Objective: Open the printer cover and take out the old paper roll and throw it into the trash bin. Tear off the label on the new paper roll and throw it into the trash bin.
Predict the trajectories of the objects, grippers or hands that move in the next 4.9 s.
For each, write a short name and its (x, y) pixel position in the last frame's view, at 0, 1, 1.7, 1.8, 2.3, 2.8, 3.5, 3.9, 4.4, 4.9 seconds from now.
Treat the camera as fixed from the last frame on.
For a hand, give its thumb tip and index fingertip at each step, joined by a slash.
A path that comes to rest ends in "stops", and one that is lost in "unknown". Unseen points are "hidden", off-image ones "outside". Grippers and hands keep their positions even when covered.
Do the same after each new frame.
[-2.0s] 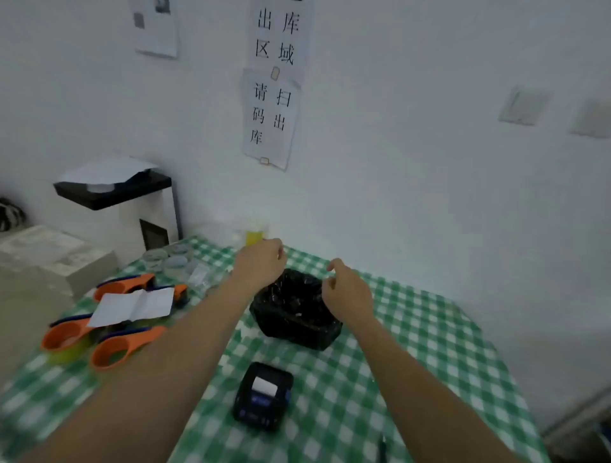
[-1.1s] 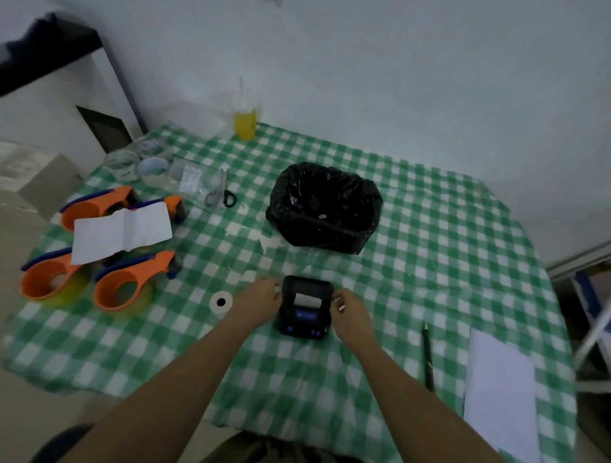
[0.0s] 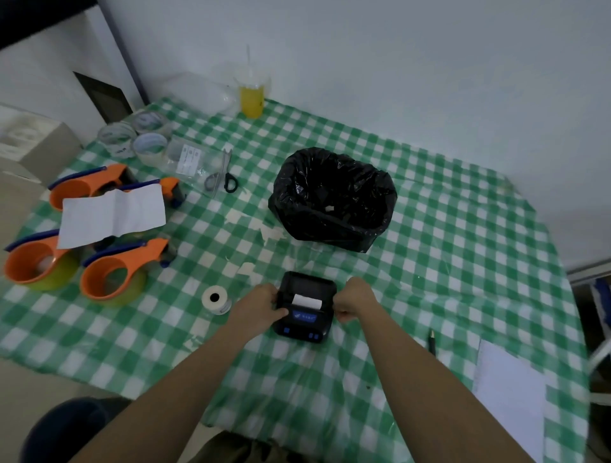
small used white paper roll: (306, 302) (315, 275) (321, 201) stops
full white paper roll: (216, 300) (216, 300) (225, 296) (227, 295) (234, 292) (286, 271) (289, 268) (286, 267) (300, 246) (316, 230)
red-bordered label sticker: hidden hidden hidden hidden hidden (292, 258) (291, 245) (291, 243) (300, 239) (309, 228)
left hand: (286, 309)/(276, 297) (276, 280)/(270, 269) (241, 288)/(228, 263) (234, 305)/(222, 270) (240, 299)/(236, 276) (279, 247)/(285, 251) (288, 232)/(291, 243) (290, 232)/(289, 238) (283, 224)/(303, 213) (298, 227)/(303, 213)
right hand: (347, 309)/(345, 304) (323, 284)/(323, 284) (312, 229)/(309, 219) (300, 248)/(294, 241) (293, 282)/(284, 278) (298, 264)/(290, 255) (296, 250)/(294, 248) (294, 248)/(293, 251) (308, 243)/(303, 234) (309, 238)/(320, 214)

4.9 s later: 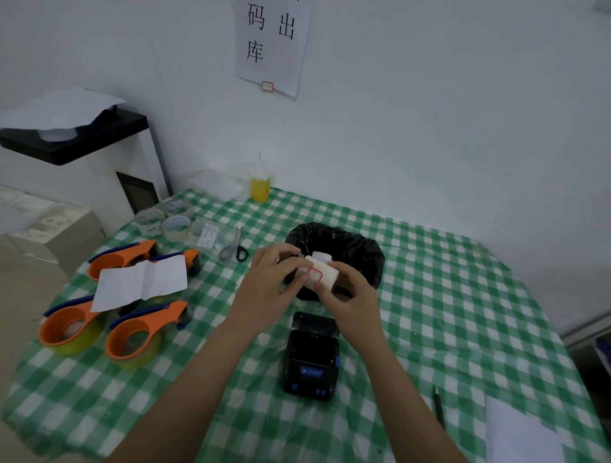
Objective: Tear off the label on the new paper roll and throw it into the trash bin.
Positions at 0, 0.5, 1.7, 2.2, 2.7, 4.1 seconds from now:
red-bordered label sticker: (314, 276) (313, 274) (315, 281) (313, 276) (310, 272) (311, 256)
left hand: (306, 274)/(309, 266) (309, 270)/(305, 267) (318, 271)/(320, 269) (313, 262)/(314, 267) (307, 258)/(312, 262) (304, 249)/(310, 253)
right hand: (315, 282)/(322, 266) (316, 281)/(328, 262) (318, 282)/(321, 268) (328, 273)/(319, 273) (315, 284)/(312, 269) (327, 284)/(327, 278)

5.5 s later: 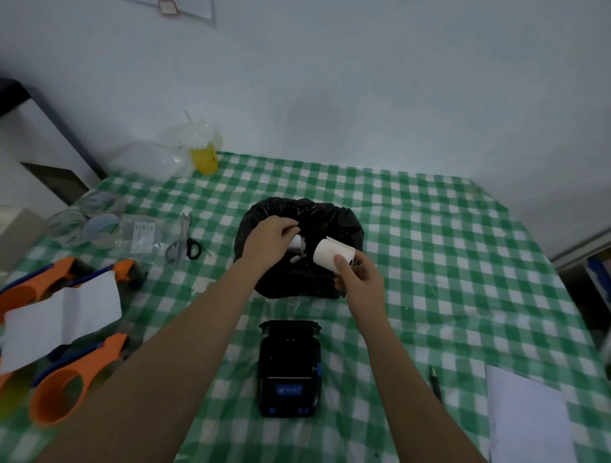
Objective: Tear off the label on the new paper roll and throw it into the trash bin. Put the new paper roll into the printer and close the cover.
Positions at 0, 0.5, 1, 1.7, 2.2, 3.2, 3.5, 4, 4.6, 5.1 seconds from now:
full white paper roll: (334, 256) (309, 287) (292, 329) (286, 356) (284, 358) (285, 370) (282, 374) (290, 373) stops
left hand: (296, 227)/(296, 222) (315, 306)/(295, 265) (293, 346)/(299, 298) (249, 336)/(245, 313) (260, 339)/(259, 317) (254, 358)/(270, 335) (258, 369)/(270, 348) (269, 363)/(269, 354) (271, 365)/(260, 358) (270, 360)/(258, 352)
right hand: (338, 256)/(342, 248) (308, 293)/(316, 291) (309, 334)/(299, 300) (293, 395)/(295, 361) (296, 363)/(286, 342) (296, 383)/(297, 381) (294, 376)/(295, 372) (310, 361)/(317, 364) (311, 361)/(324, 351) (318, 361)/(322, 352)

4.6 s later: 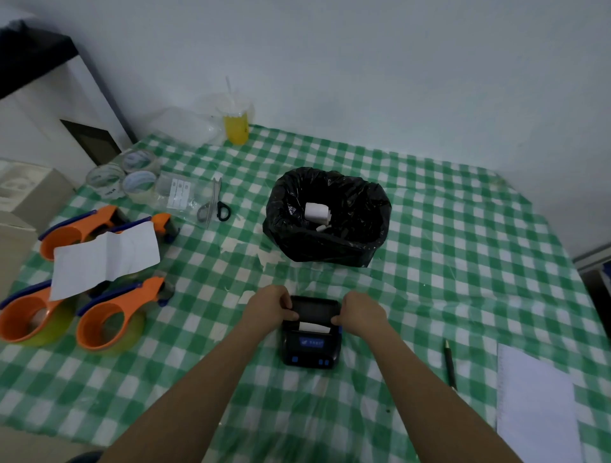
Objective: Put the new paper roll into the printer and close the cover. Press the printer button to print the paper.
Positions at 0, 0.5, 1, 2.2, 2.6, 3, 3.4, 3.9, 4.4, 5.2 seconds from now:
left hand: (296, 318)/(288, 309) (295, 314)/(283, 307) (297, 315)/(285, 311) (293, 358)/(289, 333) stops
right hand: (334, 319)/(346, 311) (340, 320)/(344, 312) (329, 319)/(351, 325) (345, 353)/(343, 334) stops

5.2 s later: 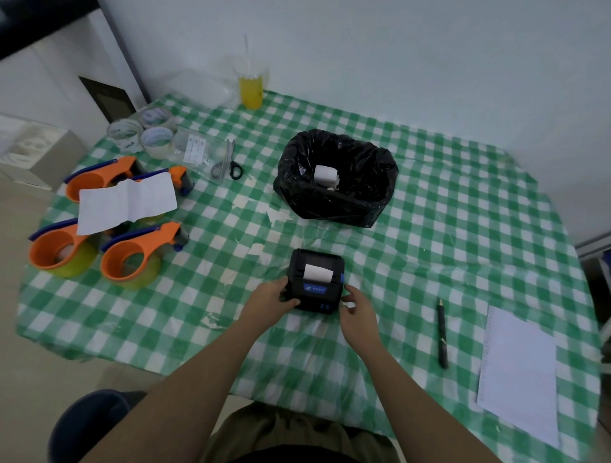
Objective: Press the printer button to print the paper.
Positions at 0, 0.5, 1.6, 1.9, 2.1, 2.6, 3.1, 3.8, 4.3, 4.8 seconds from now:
right hand: (344, 304)/(348, 283) (344, 305)/(347, 283) (327, 310)/(333, 289) stops

